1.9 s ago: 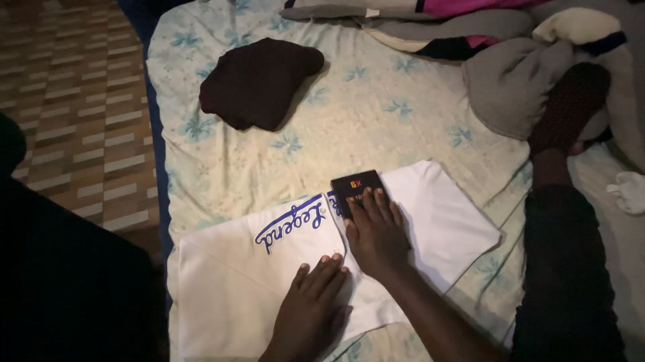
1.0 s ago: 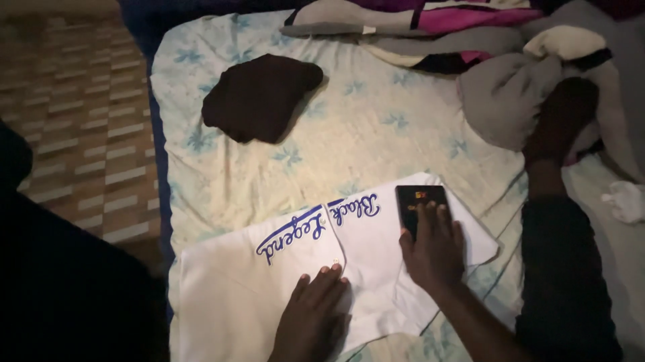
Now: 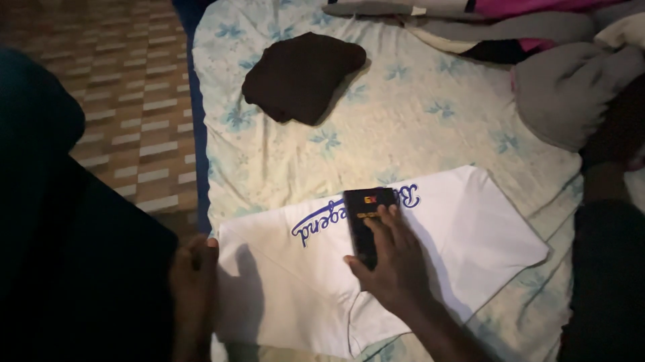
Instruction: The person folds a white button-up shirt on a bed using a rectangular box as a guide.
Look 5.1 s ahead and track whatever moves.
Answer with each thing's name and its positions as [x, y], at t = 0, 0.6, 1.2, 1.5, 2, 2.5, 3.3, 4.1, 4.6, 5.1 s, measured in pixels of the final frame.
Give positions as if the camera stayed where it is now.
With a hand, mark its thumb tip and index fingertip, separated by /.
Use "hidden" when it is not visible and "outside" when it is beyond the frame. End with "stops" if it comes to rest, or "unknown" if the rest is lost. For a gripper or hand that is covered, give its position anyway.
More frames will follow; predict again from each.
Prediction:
black rectangular box: [377, 235] [313, 250] [273, 288] [268, 243] [261, 289] [312, 260] [332, 251] [440, 229] [465, 221] [484, 214]
left hand: [212, 244]/[206, 243] [217, 243]/[206, 239] [217, 237]/[218, 229] [222, 250]/[209, 234] [229, 245]/[207, 228] [281, 260]/[259, 235] [303, 258]/[280, 231] [317, 274]/[300, 242] [311, 273]/[302, 249] [310, 276]/[302, 249]
right hand: [348, 259]/[370, 218] [287, 279]/[305, 234] [254, 341]/[257, 291] [248, 278]/[249, 238] [254, 353]/[255, 306] [289, 299]/[300, 256] [320, 296]/[319, 258] [434, 272]/[451, 229] [462, 268]/[478, 236] [473, 260]/[494, 229]

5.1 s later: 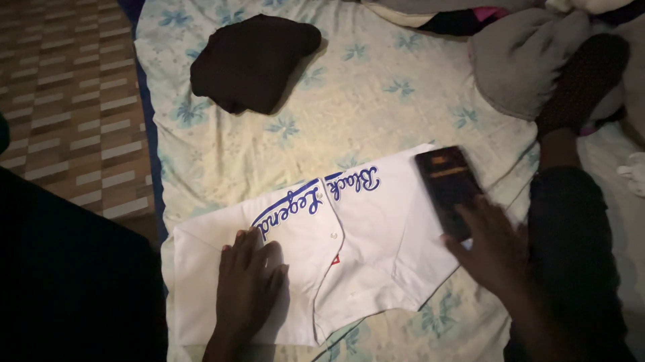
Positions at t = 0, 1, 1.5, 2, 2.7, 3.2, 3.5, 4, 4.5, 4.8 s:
black rectangular box: [453, 192] [392, 214] [400, 208] [389, 201] [404, 201] [338, 258] [312, 226] [318, 221] [328, 238] [206, 244]
left hand: [280, 271]/[270, 244] [281, 272]/[270, 246] [282, 272]/[270, 246] [281, 272]/[270, 246] [280, 271]/[265, 243] [325, 302]/[315, 252] [300, 273]/[293, 247] [305, 273]/[280, 230] [333, 302]/[319, 246] [243, 282]/[205, 239]
right hand: [445, 238]/[464, 206] [414, 266]/[411, 225] [422, 260]/[417, 218] [413, 247]/[413, 222] [412, 245]/[428, 209] [387, 279]/[372, 252] [394, 262]/[402, 222] stops

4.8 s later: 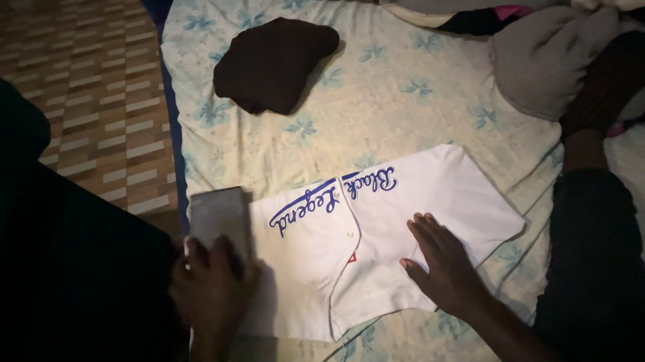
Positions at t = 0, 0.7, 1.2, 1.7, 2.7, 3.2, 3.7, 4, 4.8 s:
black rectangular box: [222, 236] [266, 265] [258, 243] [362, 251] [436, 192] [423, 198] [389, 215] [371, 229] [284, 243]
left hand: [257, 275]/[221, 232] [273, 266]/[259, 255] [265, 259]/[246, 234] [351, 296]/[346, 252] [303, 268]/[279, 229] [311, 272]/[289, 236] [312, 270]/[292, 236] [332, 272]/[310, 231] [318, 266]/[299, 251]
right hand: [407, 263]/[413, 223] [407, 261]/[413, 223] [407, 262]/[411, 227] [412, 258]/[403, 239] [428, 241]/[427, 212] [421, 247]/[419, 213] [394, 267]/[395, 235] [378, 283]/[385, 252] [377, 271]/[382, 233]

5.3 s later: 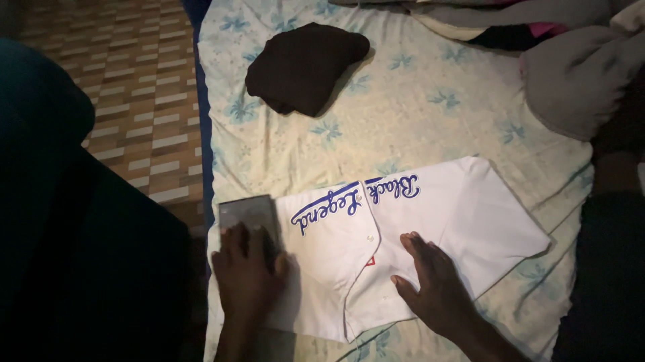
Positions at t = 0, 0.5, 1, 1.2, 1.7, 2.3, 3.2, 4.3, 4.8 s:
black rectangular box: [251, 246] [277, 245] [334, 250] [293, 231] [364, 268] [426, 248] [437, 159] [441, 128] [441, 128]
white button-up shirt: [370, 251] [370, 251] [370, 251] [370, 251] [370, 251] [370, 251] [370, 251] [391, 223] [391, 250]
left hand: [284, 258]/[255, 228] [311, 267]/[280, 227] [343, 284]/[324, 242] [305, 260]/[279, 226] [352, 297]/[351, 266] [327, 277]/[323, 250] [338, 262]/[333, 246] [261, 230]/[245, 210] [282, 329]/[290, 296]
right hand: [397, 281]/[408, 239] [398, 280]/[408, 238] [397, 281]/[407, 239] [397, 281]/[407, 239] [371, 319]/[376, 278] [387, 294]/[416, 241] [431, 193]/[435, 138] [516, 171]/[513, 158] [533, 253]/[506, 231]

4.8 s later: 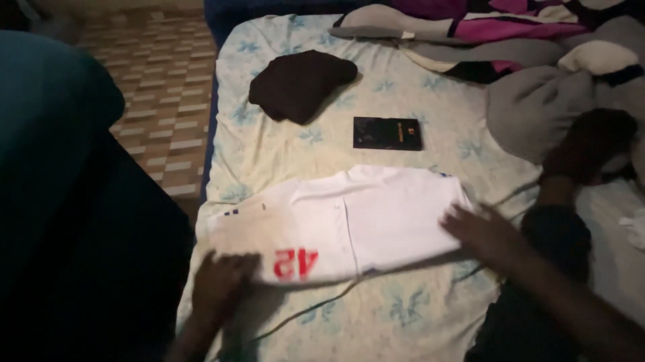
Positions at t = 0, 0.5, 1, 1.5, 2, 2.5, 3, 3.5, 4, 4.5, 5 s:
black rectangular box: [387, 134] [387, 134] [387, 134] [387, 134] [382, 119] [368, 175] [394, 209] [363, 215] [364, 210] [328, 232] [272, 229]
left hand: [243, 279]/[254, 254] [269, 271]/[262, 243] [266, 235]/[245, 211] [312, 224]/[299, 204] [309, 224]/[299, 207] [302, 220]/[292, 199] [270, 255]/[259, 229] [314, 276]/[308, 244] [318, 273]/[310, 244] [318, 272]/[311, 239] [289, 253]/[283, 239]
right hand: [464, 241]/[441, 219] [449, 236]/[453, 200] [421, 210]/[433, 179] [422, 194]/[424, 162] [401, 143]/[388, 107] [374, 220]/[380, 181] [381, 242]/[401, 210] [359, 258]/[375, 223] [368, 252]/[382, 218] [340, 274]/[341, 254] [347, 261]/[352, 239]

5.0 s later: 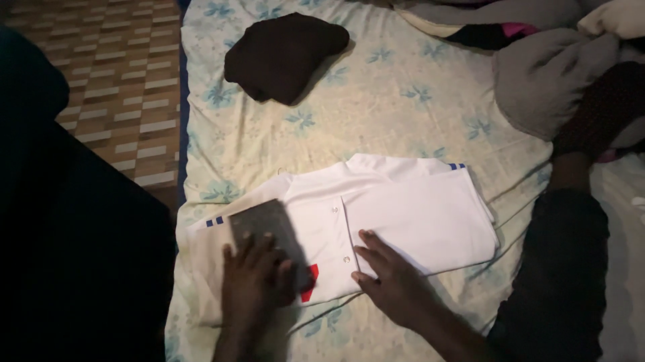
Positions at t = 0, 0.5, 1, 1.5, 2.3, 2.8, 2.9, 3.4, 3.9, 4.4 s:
black rectangular box: [271, 251] [252, 265] [228, 268] [303, 270] [276, 242] [350, 248] [352, 252] [377, 230] [449, 214] [383, 222]
left hand: [291, 270]/[282, 254] [291, 276]/[274, 252] [261, 273]/[242, 254] [319, 297]/[310, 262] [294, 271]/[280, 250] [348, 294]/[342, 270] [329, 286]/[321, 260] [327, 284]/[314, 256] stops
right hand: [359, 277]/[363, 251] [356, 284]/[359, 253] [357, 286]/[359, 256] [355, 286]/[360, 257] [356, 286]/[363, 244] [346, 306]/[349, 256] [344, 309]/[350, 254] [358, 270]/[365, 234] [432, 249]/[434, 213] [366, 259]/[369, 226]

